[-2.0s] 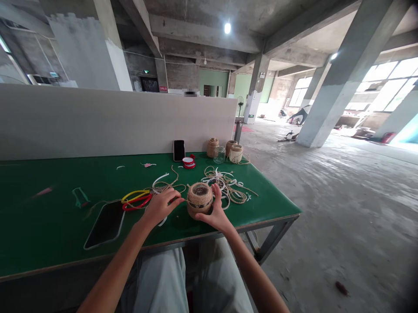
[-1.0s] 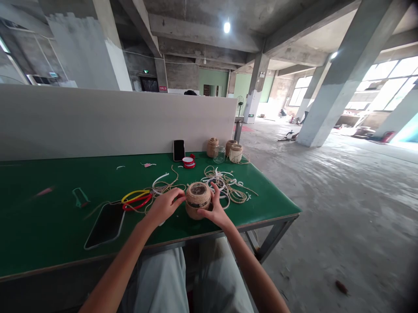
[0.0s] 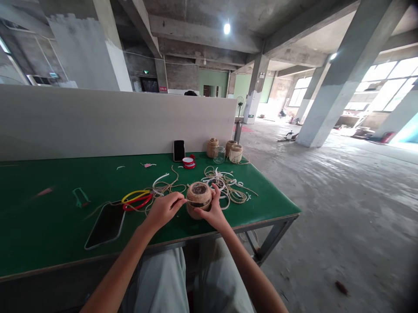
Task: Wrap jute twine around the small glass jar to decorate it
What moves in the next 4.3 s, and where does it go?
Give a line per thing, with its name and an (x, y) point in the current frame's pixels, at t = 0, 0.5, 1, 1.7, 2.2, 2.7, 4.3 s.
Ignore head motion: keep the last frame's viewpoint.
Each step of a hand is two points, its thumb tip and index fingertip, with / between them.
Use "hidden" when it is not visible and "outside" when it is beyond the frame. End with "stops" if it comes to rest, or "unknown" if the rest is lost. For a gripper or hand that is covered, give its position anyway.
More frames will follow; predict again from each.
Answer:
left hand: (184, 200)/(183, 202) (187, 199)/(185, 201) (187, 198)/(186, 198) (183, 198)/(182, 197) (183, 197)/(180, 197) (183, 197)/(180, 198) (185, 200)/(184, 193)

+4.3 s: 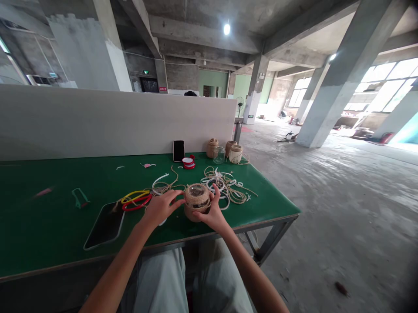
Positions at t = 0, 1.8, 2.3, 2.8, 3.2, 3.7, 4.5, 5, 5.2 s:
left hand: (184, 200)/(184, 193) (184, 201)/(182, 199) (183, 201)/(178, 202) (187, 201)/(184, 199) (187, 201)/(186, 198) (187, 203)/(185, 200) (187, 205)/(182, 203) stops

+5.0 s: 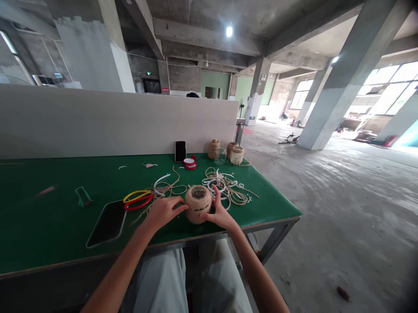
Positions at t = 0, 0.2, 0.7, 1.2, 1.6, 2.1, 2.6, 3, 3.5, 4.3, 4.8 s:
jute twine strand: (185, 204) (185, 205) (184, 204) (183, 211) (184, 214) (183, 207) (186, 204) (186, 202) (187, 206) stops
left hand: (187, 206)/(182, 205) (187, 206)/(182, 205) (185, 207)/(180, 204) (182, 212)/(176, 215) (182, 217)/(176, 218) (182, 207)/(174, 212) (186, 205)/(184, 204) (188, 204)/(187, 196) (190, 209)/(184, 202) (189, 209)/(183, 206) (189, 208)/(182, 206)

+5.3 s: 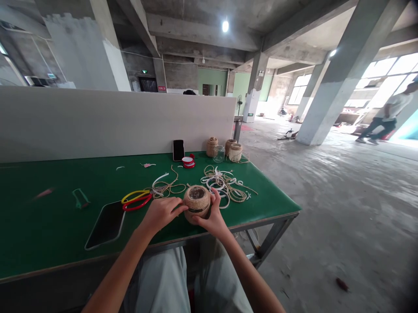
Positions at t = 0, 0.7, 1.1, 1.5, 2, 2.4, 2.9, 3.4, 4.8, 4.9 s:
left hand: (186, 207)/(180, 206) (183, 205)/(178, 206) (181, 207)/(175, 210) (184, 204)/(178, 207) (183, 202)/(179, 204) (185, 203)/(184, 199) (186, 203)/(185, 196) (186, 204)/(184, 197) (186, 204)/(182, 199) (186, 204)/(182, 199)

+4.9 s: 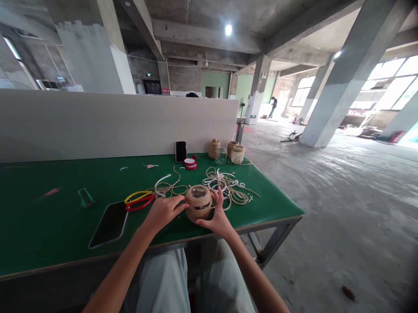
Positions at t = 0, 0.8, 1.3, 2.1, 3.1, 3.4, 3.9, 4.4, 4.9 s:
right hand: (197, 220)/(220, 186) (194, 214)/(212, 188) (193, 214)/(212, 185) (197, 215)/(209, 186) (200, 219)/(220, 191) (198, 218)/(207, 195) (202, 221)/(209, 191) (192, 216)/(209, 194) (198, 219)/(202, 192)

